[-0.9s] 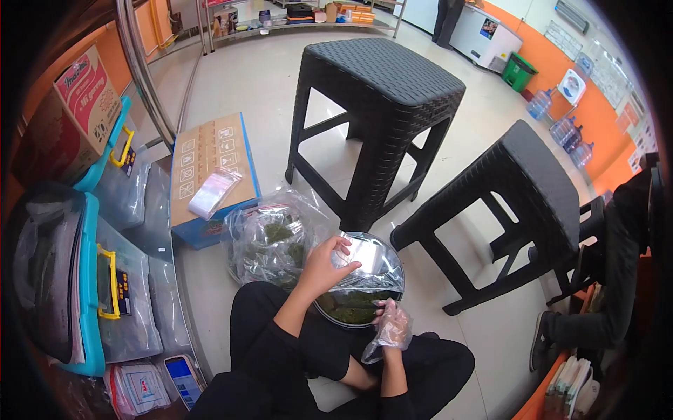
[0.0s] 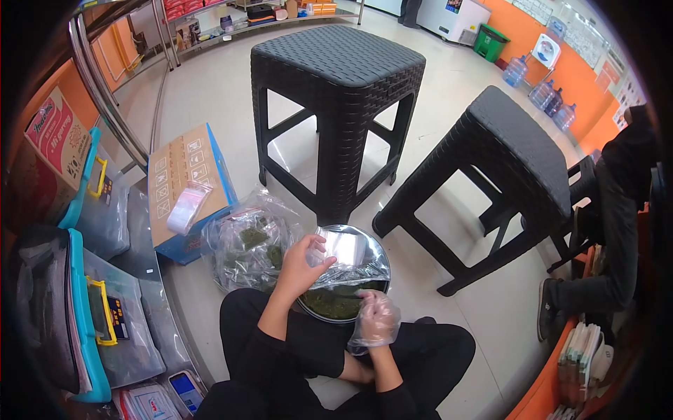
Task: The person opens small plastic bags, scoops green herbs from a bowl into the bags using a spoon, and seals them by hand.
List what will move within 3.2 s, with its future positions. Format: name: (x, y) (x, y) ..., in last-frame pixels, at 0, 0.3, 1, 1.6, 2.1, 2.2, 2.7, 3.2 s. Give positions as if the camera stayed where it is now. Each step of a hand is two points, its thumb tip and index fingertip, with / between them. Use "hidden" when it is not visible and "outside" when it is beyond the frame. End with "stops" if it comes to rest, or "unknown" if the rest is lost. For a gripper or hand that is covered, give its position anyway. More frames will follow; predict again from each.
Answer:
small clear plastic bag: (316, 255) (315, 255) (314, 250) (314, 249) (311, 245) (311, 243) (314, 252) (336, 273)
black-handled spoon: (354, 297) (332, 312) (360, 299) (332, 314) (346, 299) (346, 299) (369, 298) (402, 294)
left hand: (333, 260)/(323, 242) (333, 260)/(322, 244) (318, 244)/(314, 240) (302, 235)/(313, 234) (310, 236)/(314, 231) (320, 241)/(316, 229) (332, 260)/(317, 232) (341, 286)/(341, 258)
right hand: (367, 295)/(360, 294) (335, 314)/(329, 315) (379, 291)/(366, 295) (331, 316)/(333, 317) (363, 292)/(353, 296) (363, 293)/(352, 297) (389, 288)/(377, 295) (449, 289)/(439, 292)

